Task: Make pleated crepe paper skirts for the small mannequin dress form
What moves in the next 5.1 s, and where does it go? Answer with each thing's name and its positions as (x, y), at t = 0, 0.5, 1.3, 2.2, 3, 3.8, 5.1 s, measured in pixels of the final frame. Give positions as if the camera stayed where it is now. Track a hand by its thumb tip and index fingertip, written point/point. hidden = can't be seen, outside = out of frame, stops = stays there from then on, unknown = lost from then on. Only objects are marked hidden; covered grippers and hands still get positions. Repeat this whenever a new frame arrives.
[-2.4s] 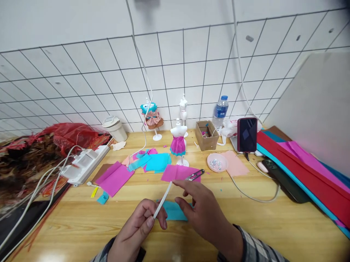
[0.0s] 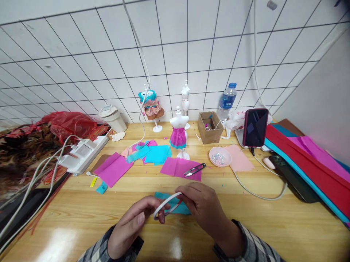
thin roll of double-sided tape: (168, 206) (169, 205) (168, 204) (165, 201) (158, 200) (156, 202) (144, 196)
left hand: (145, 214)/(162, 214) (158, 223)/(165, 227) (155, 218)/(167, 220) (167, 218)/(173, 213) (167, 217)/(171, 207) (166, 216)/(171, 204) (153, 198)/(153, 197)
right hand: (178, 196)/(175, 195) (182, 195)/(176, 190) (182, 197)/(178, 194) (178, 205)/(181, 196) (173, 205)/(173, 190) (172, 205)/(175, 203) (210, 201)/(213, 205)

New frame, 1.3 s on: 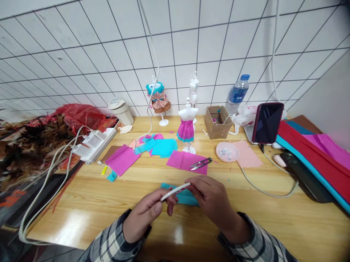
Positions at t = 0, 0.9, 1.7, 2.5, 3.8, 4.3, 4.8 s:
thin roll of double-sided tape: (176, 192) (172, 190) (166, 189) (165, 190) (152, 185) (153, 182) (154, 181)
left hand: (163, 204)/(174, 207) (174, 206)/(180, 201) (174, 205)/(177, 196) (173, 204)/(178, 193) (160, 187)/(160, 186) (162, 185)/(158, 187) (163, 186)/(159, 188)
right hand: (189, 187)/(185, 184) (185, 194)/(188, 186) (180, 194)/(180, 181) (178, 194)/(181, 193) (216, 193)/(218, 198) stops

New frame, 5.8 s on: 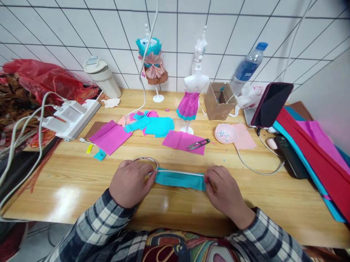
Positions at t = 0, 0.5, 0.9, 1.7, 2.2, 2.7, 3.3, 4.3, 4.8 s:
turquoise crepe paper strip: (180, 180) (177, 179) (176, 179) (175, 177) (175, 177) (171, 176) (173, 173) (185, 176) (182, 175)
thin roll of double-sided tape: (145, 168) (145, 166) (145, 165) (145, 164) (146, 163) (147, 163) (148, 159) stops
left hand: (156, 171)/(153, 173) (155, 172)/(151, 175) (156, 170)/(151, 174) (156, 169)/(152, 172) (157, 169)/(153, 171) (159, 168)/(154, 171) (160, 163)/(154, 166) (160, 164)/(155, 165) (159, 166)/(153, 169)
right hand: (211, 182)/(205, 183) (201, 184)/(193, 178) (201, 185)/(191, 176) (187, 180)/(182, 170) (185, 182)/(182, 171) (177, 176)/(173, 171) (178, 175)/(174, 170) (168, 174)/(162, 165) (172, 169)/(170, 169)

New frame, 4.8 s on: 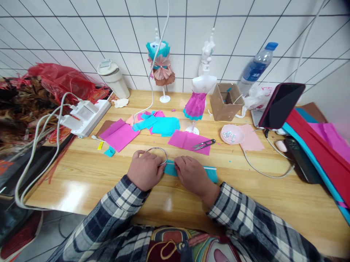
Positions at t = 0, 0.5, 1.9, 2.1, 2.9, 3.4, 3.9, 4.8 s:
turquoise crepe paper strip: (189, 172) (190, 171) (189, 169) (190, 170) (190, 171) (191, 169) (178, 168) (184, 176)
thin roll of double-sided tape: (156, 157) (156, 155) (153, 154) (154, 155) (154, 156) (141, 145) (144, 144) (144, 144)
left hand: (165, 164)/(159, 167) (165, 161)/(160, 167) (163, 163)/(160, 167) (163, 162)/(160, 165) (162, 160)/(158, 169) (152, 151)/(149, 151) (167, 161)/(164, 158) (158, 161)/(160, 153)
right hand: (177, 167)/(176, 167) (178, 168)/(173, 166) (172, 161)/(169, 161) (166, 160)/(164, 161) (166, 162)/(166, 164) (170, 161)/(167, 155) (184, 159)/(180, 155) (206, 179)/(204, 171)

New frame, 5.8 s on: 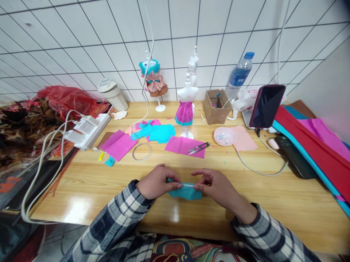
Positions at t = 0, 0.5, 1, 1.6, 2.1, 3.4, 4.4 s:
turquoise crepe paper strip: (186, 191) (185, 188) (184, 183) (186, 182) (185, 181) (188, 179) (181, 183)
left hand: (181, 186)/(179, 187) (178, 182)/(176, 185) (177, 180)/(176, 182) (180, 178)/(177, 181) (176, 183)/(171, 184) (162, 179)/(160, 177) (175, 175)/(176, 166)
right hand: (194, 187)/(191, 176) (199, 182)/(197, 181) (193, 180)/(194, 180) (197, 174)/(195, 176) (201, 172)/(199, 175) (211, 168)/(210, 170) (179, 172)/(177, 174)

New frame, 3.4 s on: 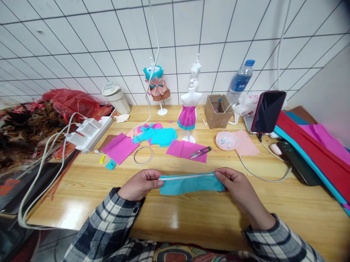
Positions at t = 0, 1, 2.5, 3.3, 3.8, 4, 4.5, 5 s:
turquoise crepe paper strip: (190, 184) (184, 188) (179, 181) (194, 182) (196, 177) (197, 176) (197, 175) (182, 179)
left hand: (164, 184)/(162, 181) (178, 179)/(178, 170) (177, 175)/(180, 176) (174, 175)/(178, 177) (174, 174)/(178, 178) (174, 175)/(179, 178) (175, 176)/(178, 178) (168, 173)/(170, 178)
right hand: (215, 173)/(213, 175) (182, 176)/(180, 178) (182, 174)/(179, 175) (178, 178)/(175, 176) (178, 179)/(173, 177) (179, 178)/(174, 176) (180, 176)/(178, 176) (190, 171)/(190, 174)

